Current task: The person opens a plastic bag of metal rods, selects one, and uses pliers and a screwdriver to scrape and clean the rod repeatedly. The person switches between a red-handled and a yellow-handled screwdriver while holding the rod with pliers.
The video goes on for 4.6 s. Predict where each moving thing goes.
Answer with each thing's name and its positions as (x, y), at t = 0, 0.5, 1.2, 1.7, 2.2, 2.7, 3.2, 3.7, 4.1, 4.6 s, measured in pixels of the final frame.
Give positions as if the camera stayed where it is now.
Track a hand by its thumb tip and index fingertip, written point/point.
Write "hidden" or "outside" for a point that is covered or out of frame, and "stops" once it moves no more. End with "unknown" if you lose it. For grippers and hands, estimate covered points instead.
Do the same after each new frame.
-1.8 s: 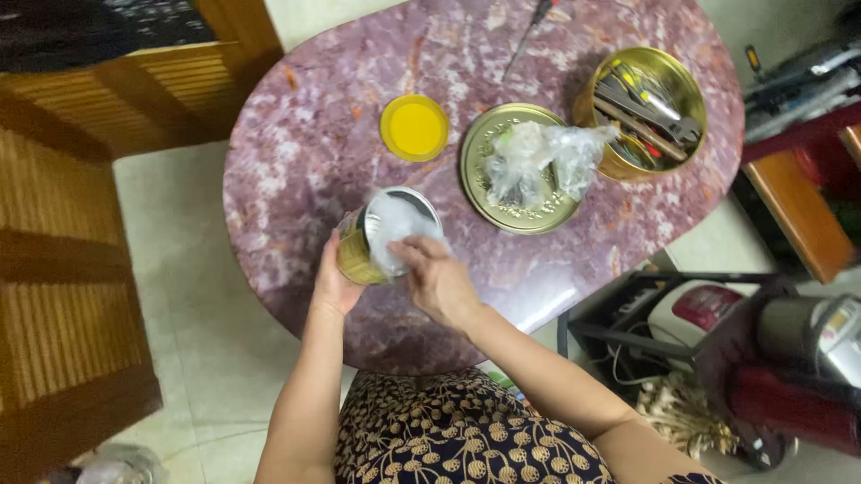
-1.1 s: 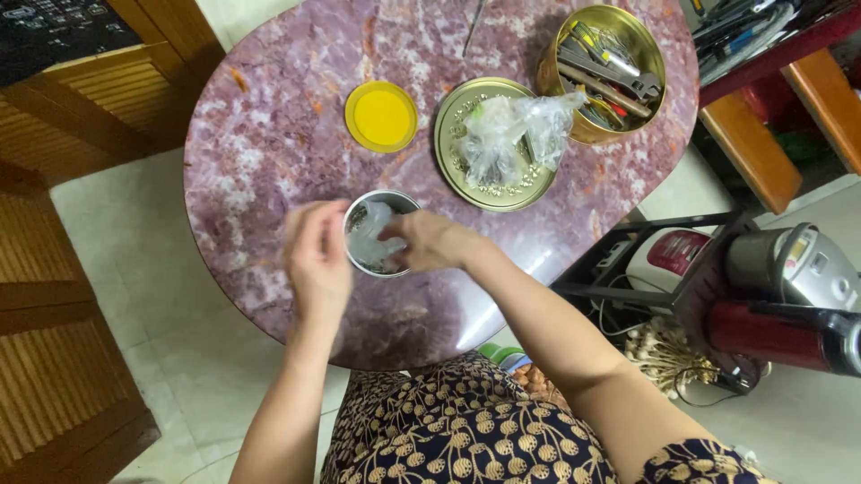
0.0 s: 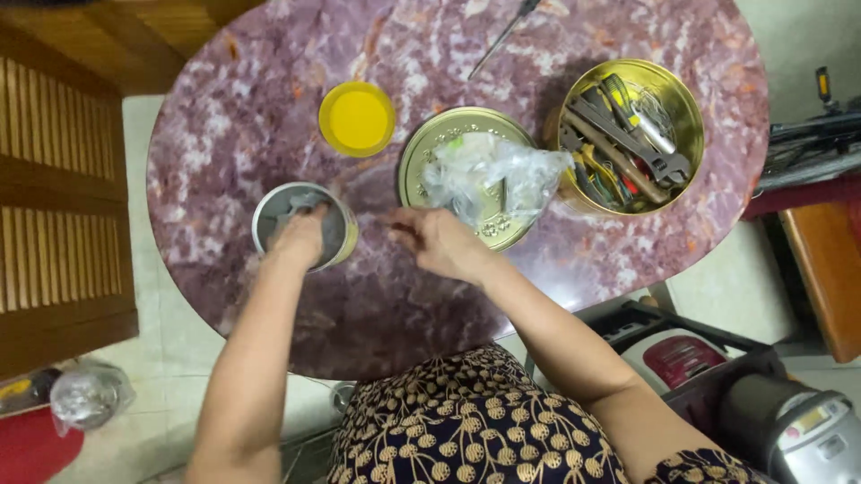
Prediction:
crumpled translucent plastic bag: (296, 211) (315, 223) (298, 241) stops
clear plastic bag of small grey hardware: (533, 181) (533, 181) (533, 181) (523, 169) (504, 191) (545, 182) (532, 164) (526, 180) (518, 172) (508, 159)
clear plastic bag of screws and rods: (457, 196) (457, 196) (457, 196) (457, 196) (457, 199) (542, 214) stops
left hand: (312, 229)/(323, 207) (317, 240)/(322, 240) (369, 238)/(370, 229) (428, 230)/(410, 190) (408, 220)/(400, 205) (532, 194)/(546, 110) (525, 173)/(498, 125) (499, 168)/(491, 148) (473, 151)/(475, 131) (464, 111)/(465, 101)
right hand: (389, 239)/(384, 231) (331, 288)/(345, 272) (466, 213)/(474, 206) (498, 190)/(502, 179) (506, 187)/(511, 176) (564, 173)/(547, 164) (551, 159)/(529, 151) (565, 148)/(556, 115) (590, 106)/(566, 111) (553, 165)/(530, 154)

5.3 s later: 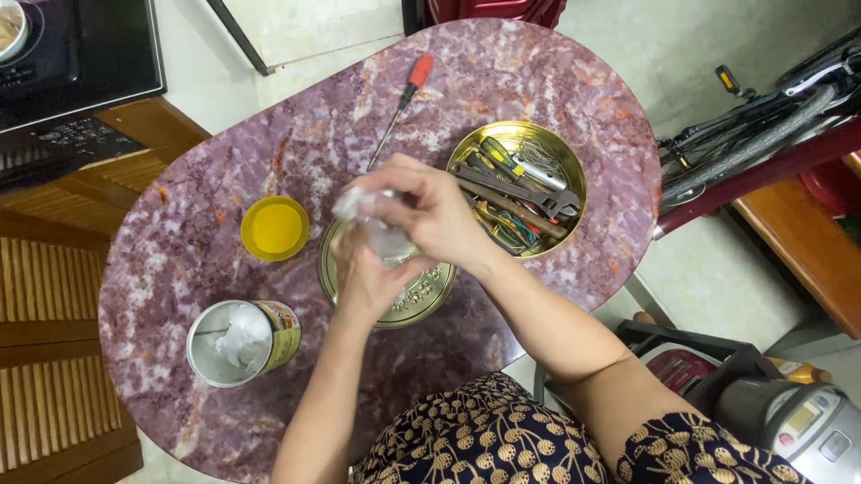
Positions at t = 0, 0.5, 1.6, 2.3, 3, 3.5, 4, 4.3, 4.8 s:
clear plastic bag of small grey hardware: (378, 226) (406, 209) (358, 221) (382, 218) (389, 220) (376, 228) (378, 227) (377, 230) (392, 244)
left hand: (435, 260)/(385, 208) (400, 238)/(378, 223) (328, 192)/(314, 197) (394, 218)/(377, 198) (382, 224)/(381, 218) (367, 223)/(365, 217) (371, 225)/(367, 205) (362, 217)/(363, 200) (394, 254)/(392, 236)
right hand: (363, 205)/(352, 190) (427, 181)/(421, 164) (331, 264)/(340, 266) (397, 206)/(383, 189) (394, 227)/(378, 204) (383, 227)/(380, 215) (382, 222)/(378, 210) (373, 223)/(364, 219) (387, 205)/(381, 211)

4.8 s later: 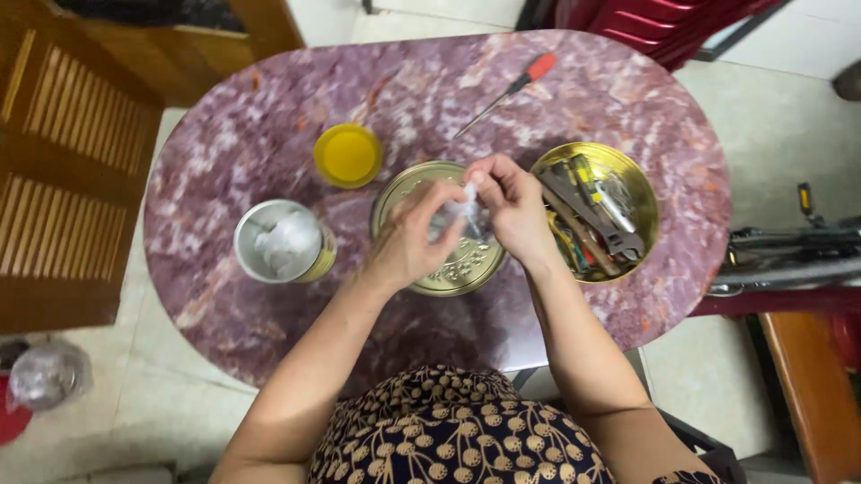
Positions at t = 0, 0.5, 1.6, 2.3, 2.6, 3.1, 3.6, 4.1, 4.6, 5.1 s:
clear plastic bag of small grey hardware: (460, 211) (380, 230) (300, 214) (294, 231) (302, 236) (283, 236) (275, 226) (283, 239) stops
clear plastic bag of screws and rods: (422, 240) (422, 240) (422, 240) (422, 240) (422, 240) (422, 240) (422, 240) (422, 240) (441, 247) (453, 246)
left hand: (459, 221)/(467, 203) (376, 229)/(368, 208) (294, 212)/(295, 194) (287, 229)/(292, 215) (282, 227)/(295, 225) (296, 254)/(302, 249) (301, 242)/(303, 238) (400, 248)/(408, 240) (412, 245)/(408, 245) (435, 263)/(434, 241)
right hand: (471, 173)/(461, 177) (374, 201)/(370, 185) (322, 216)/(317, 204) (313, 237)/(311, 238) (317, 254)/(311, 249) (290, 244)/(286, 232) (318, 234)/(309, 220) (485, 212)/(482, 203) (461, 235)/(458, 231) (464, 251)/(464, 230)

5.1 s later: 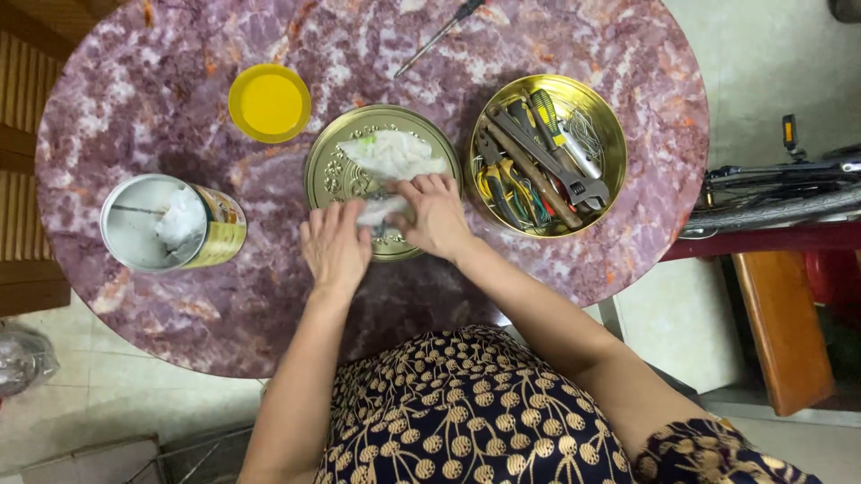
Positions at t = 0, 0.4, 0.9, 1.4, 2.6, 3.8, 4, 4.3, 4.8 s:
clear plastic bag of screws and rods: (381, 215) (387, 201) (398, 198) (391, 224) (383, 222) (398, 221) (397, 224) (393, 215) (397, 221)
left hand: (365, 232)/(361, 209) (347, 208)/(346, 197) (352, 237)/(347, 224) (369, 254)/(370, 249) (368, 234)/(333, 200) (373, 257)/(363, 206) (369, 256)/(362, 203) (375, 247)/(360, 189) (370, 232)/(370, 193)
right hand: (393, 221)/(393, 196) (423, 168)/(420, 159) (446, 167)/(450, 165) (410, 227)/(382, 216) (399, 244)/(387, 216) (410, 206)/(412, 203) (410, 214)/(408, 211) (401, 220)/(398, 214) (404, 198)/(397, 188)

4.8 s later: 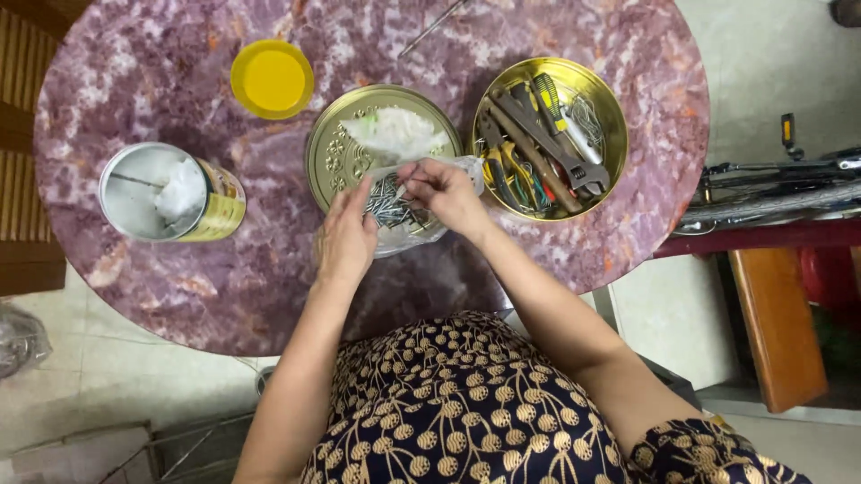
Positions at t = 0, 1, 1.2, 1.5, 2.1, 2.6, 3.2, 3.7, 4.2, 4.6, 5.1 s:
clear plastic bag of screws and rods: (398, 208) (417, 214) stops
thin threaded metal rod with white sleeve: hidden (431, 155) (414, 158) (397, 154) (365, 141) (297, 173) (402, 162) (423, 161) (400, 142) (414, 148) (480, 140)
pliers with yellow and black handles: (500, 160) (500, 160) (500, 160) (500, 160) (500, 160) (500, 160) (500, 160) (500, 160) (502, 149) (567, 129) (529, 156)
left hand: (372, 219)/(372, 180) (384, 166)/(380, 150) (404, 172)/(388, 135) (405, 171)/(399, 144) (364, 145)/(357, 123) (292, 172)/(288, 156) (400, 161)/(404, 149) (421, 156)/(423, 145) (398, 152)/(400, 140) (409, 148)/(412, 126) (476, 148)/(481, 103)
right hand: (406, 185)/(399, 175) (474, 160)/(473, 143) (461, 165)/(460, 152) (448, 181)/(438, 174) (436, 185)/(414, 193) (408, 206)/(405, 200) (582, 185)/(584, 176) (493, 194)/(509, 182) (511, 184)/(527, 162) (579, 185)/(577, 151) (520, 207)/(531, 166)

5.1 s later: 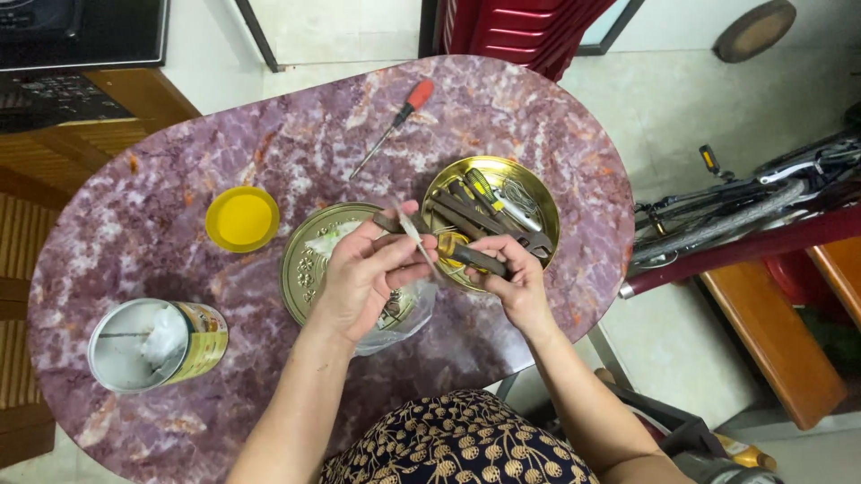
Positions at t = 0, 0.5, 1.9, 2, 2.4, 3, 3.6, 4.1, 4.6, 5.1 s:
thin threaded metal rod with white sleeve: (414, 237) (390, 263) (367, 307) (367, 305) (359, 279) (237, 226) (245, 192) (259, 188) (215, 130) (199, 116)
pliers with yellow and black handles: (441, 246) (405, 284) (401, 341) (399, 341) (364, 347) (134, 334) (264, 184) (273, 183) (181, 195) (92, 216)
red-handled screwdriver: (398, 120) (398, 120) (398, 120) (398, 120) (398, 120) (398, 120) (398, 120) (412, 119) (500, 191) (434, 274)
left hand: (410, 245)/(411, 209) (386, 271)/(393, 233) (359, 319)/(381, 261) (358, 316)/(379, 260) (326, 301)/(346, 264) (299, 303)/(330, 289) (302, 231)/(319, 252) (303, 231)/(301, 244) (269, 195)/(281, 196) (243, 199)/(253, 190)
right hand: (470, 282)/(470, 247) (416, 314)/(402, 256) (423, 342)/(400, 271) (424, 342)/(401, 271) (392, 349)/(385, 340) (268, 351)/(267, 346) (420, 154)/(394, 122) (432, 139)/(436, 128) (589, 223)/(564, 189) (569, 287)/(547, 242)

